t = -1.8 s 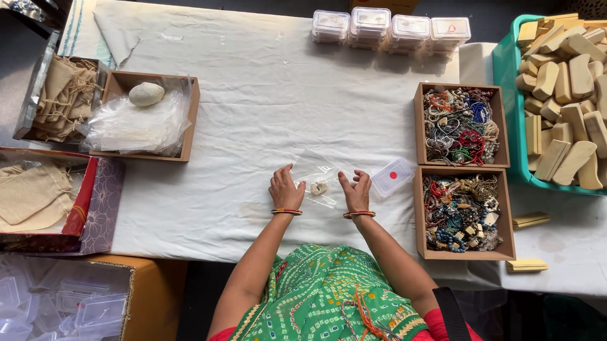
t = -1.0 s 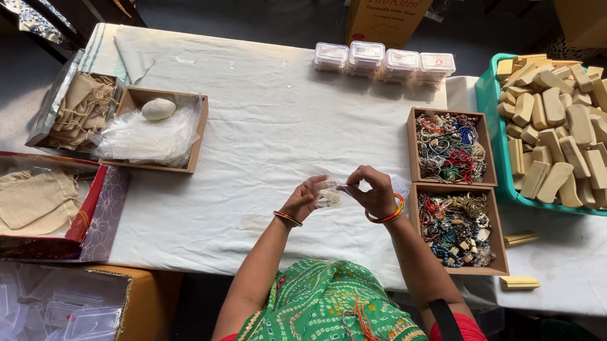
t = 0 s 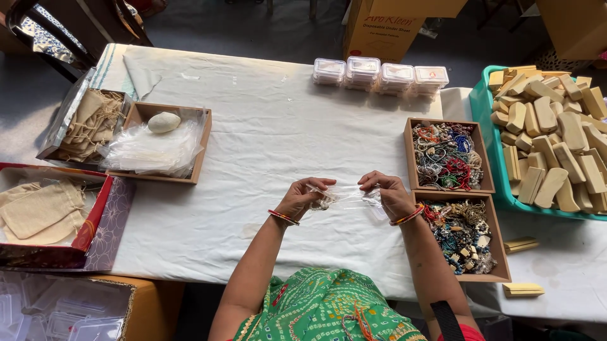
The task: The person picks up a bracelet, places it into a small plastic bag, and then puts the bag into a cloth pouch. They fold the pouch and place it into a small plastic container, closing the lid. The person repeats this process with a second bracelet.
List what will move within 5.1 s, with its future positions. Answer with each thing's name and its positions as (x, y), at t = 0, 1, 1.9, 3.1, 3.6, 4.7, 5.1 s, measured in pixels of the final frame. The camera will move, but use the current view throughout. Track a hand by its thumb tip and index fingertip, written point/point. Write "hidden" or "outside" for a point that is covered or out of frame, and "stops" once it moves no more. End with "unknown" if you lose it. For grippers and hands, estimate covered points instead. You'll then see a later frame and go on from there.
clear plastic bag with white bracelet: (330, 199) (345, 194) (314, 197) (228, 211) (244, 211) (310, 209) (301, 216)
beige cloth pouch: (38, 211) (38, 211) (38, 211) (32, 204) (131, 160) (289, 184) (289, 190)
left hand: (322, 195)/(324, 189) (342, 199)/(335, 191) (304, 190)/(311, 188) (91, 187)/(61, 183) (164, 170)/(164, 159) (286, 206)/(287, 194) (285, 213)/(283, 205)
right hand: (366, 190)/(364, 187) (350, 184)/(354, 184) (317, 207)/(318, 194) (236, 198)/(236, 196) (255, 201)/(261, 198) (314, 208)/(322, 213) (300, 216)/(314, 218)

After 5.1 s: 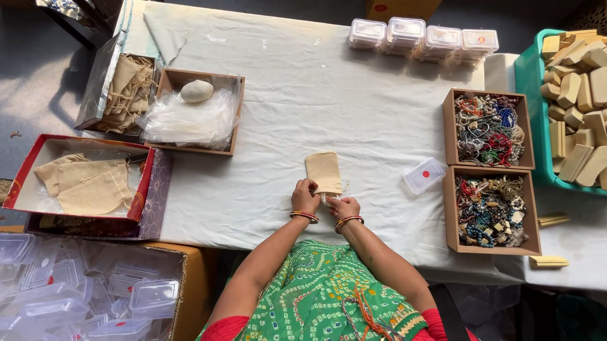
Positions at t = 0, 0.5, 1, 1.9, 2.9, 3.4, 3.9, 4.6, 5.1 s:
beige cloth pouch: (323, 173) (316, 165) (308, 162) (294, 166) (294, 177) (297, 178) (297, 173) (299, 159) (314, 159)
left hand: (316, 194)/(315, 186) (310, 192)/(309, 183) (305, 192)/(303, 187) (297, 194)/(298, 177) (287, 196)/(286, 197) (289, 204)/(290, 203) (297, 208)/(300, 193) (296, 160)/(296, 157) (306, 166)/(304, 162)
right hand: (329, 196)/(342, 198) (325, 191)/(328, 175) (316, 182)/(313, 171) (306, 188)/(302, 178) (315, 196)/(314, 196) (306, 213)/(301, 199) (312, 195)/(308, 189) (309, 165)/(308, 162) (316, 169)/(317, 156)

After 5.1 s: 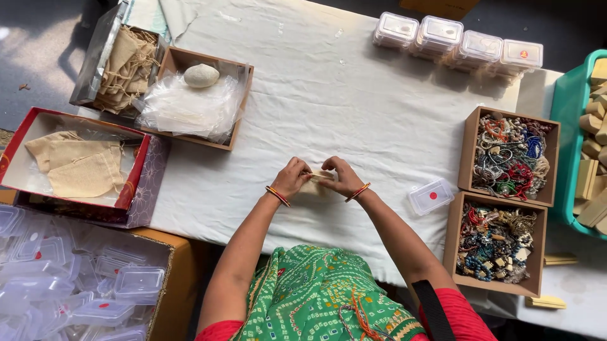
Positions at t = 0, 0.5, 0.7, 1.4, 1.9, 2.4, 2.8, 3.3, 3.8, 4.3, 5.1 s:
beige cloth pouch: (317, 180) (430, 228) (436, 250) (395, 201) (350, 178) (343, 173) (316, 187) (313, 192) (318, 193) (320, 192) hidden
clear plastic container with red dot: (432, 197) (442, 194) (445, 187) (353, 177) (339, 189) (315, 205) (312, 192) (315, 193) (316, 193) (317, 192) (316, 187)
left hand: (310, 176)/(309, 171) (429, 199)/(428, 186) (434, 211)/(445, 209) (328, 200)/(339, 160) (332, 208)/(338, 174) (300, 217)/(306, 167) (300, 205)/(311, 166) (297, 205)/(311, 165) (308, 202)/(315, 184) (304, 196)/(309, 184) (300, 193)/(309, 185)
right hand: (320, 181)/(323, 167) (437, 225)/(442, 219) (443, 246)/(450, 242) (406, 199)/(406, 195) (359, 189)/(353, 180) (335, 183)/(344, 179) (327, 194)/(324, 194) (311, 201)/(310, 200) (318, 210)/(314, 204) (322, 214)/(315, 205) (319, 210)/(321, 191)

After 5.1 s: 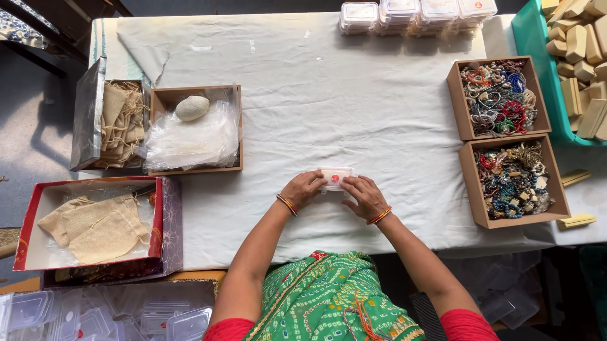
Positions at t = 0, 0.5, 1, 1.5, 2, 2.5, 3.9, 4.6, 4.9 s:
clear plastic container with red dot: (335, 179) (347, 170) (448, 72) outside (479, 1) (477, 1) (472, 5) stops
red bracelet: hidden hidden hidden hidden hidden hidden (513, 153) (386, 160) (348, 173)
left hand: (320, 191)/(326, 180) (337, 174)/(342, 158) (354, 170)/(344, 122) (353, 167)/(338, 118) (352, 167)/(337, 118) (352, 166)/(337, 117) (345, 178)/(340, 146) (377, 161)/(372, 166) (331, 142)/(339, 147)
right hand: (343, 200)/(341, 181) (361, 172)/(358, 161) (459, 82)/(460, 70) (493, 2)/outside (486, 7)/(484, 3) (486, 8)/(483, 4) (527, 153)/(529, 149) (411, 143)/(406, 139) (359, 178)/(357, 179)

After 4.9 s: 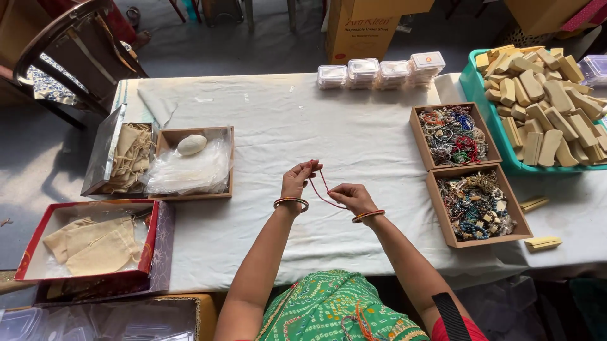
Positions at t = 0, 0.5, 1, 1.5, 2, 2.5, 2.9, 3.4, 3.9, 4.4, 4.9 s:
red bracelet: (322, 189) (316, 191) (316, 173) (329, 172) (316, 166) (319, 172) (334, 178) (335, 182) (330, 204) (327, 211) (329, 201)
small clear plastic bag: hidden hidden hidden hidden hidden hidden hidden (306, 174) (319, 177) (310, 180) (320, 192)
left hand: (306, 160)/(313, 166) (313, 172)/(318, 170) (315, 166)/(319, 160) (326, 171)/(327, 176) (314, 162)/(321, 167) (228, 142)/(218, 136) (201, 142)/(198, 144) (306, 195)/(305, 185) (318, 194)/(314, 186) (313, 193)/(315, 191) (316, 198)/(323, 188)
right hand: (332, 194)/(330, 195) (321, 186)/(317, 193) (322, 188)/(321, 183) (329, 169)/(332, 165) (325, 167)/(321, 163) (324, 170)/(327, 167) (339, 176)/(342, 173) (341, 179)/(343, 176) (331, 203)/(328, 196) (331, 211)/(327, 207) (330, 195)/(323, 194)

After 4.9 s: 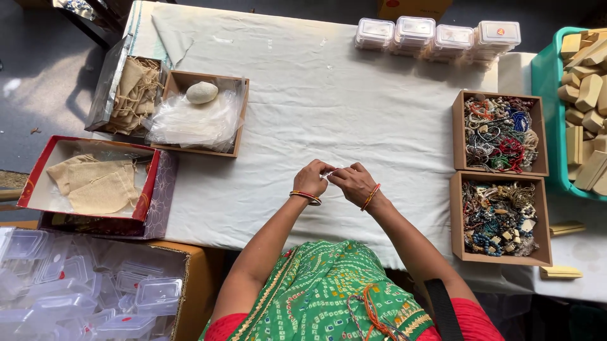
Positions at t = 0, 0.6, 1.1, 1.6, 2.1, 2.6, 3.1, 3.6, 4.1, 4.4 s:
red bracelet: (335, 186) (339, 173) (352, 175) (335, 176) (350, 176) (354, 175) (351, 179) (350, 188) (348, 183) (342, 182)
small clear plastic bag: (327, 174) (336, 172) (349, 158) (350, 175) (359, 163) (355, 161) (354, 169) (352, 178) (348, 176) (343, 178)
left hand: (322, 180)/(332, 171) (325, 167)/(335, 164) (338, 171)/(342, 159) (330, 167)/(335, 163) (340, 168)/(336, 153) (335, 160)/(348, 161) (343, 162)/(344, 155) (347, 166)/(347, 166) (344, 172)/(343, 171) (333, 169)/(335, 170)
right hand: (337, 180)/(330, 178) (343, 177)/(346, 173) (366, 159)/(371, 154) (370, 166)/(370, 160) (362, 166)/(362, 159) (358, 167)/(354, 155) (360, 169)/(357, 158) (357, 170)/(355, 164) (357, 172)/(353, 165) (354, 169)/(348, 170)

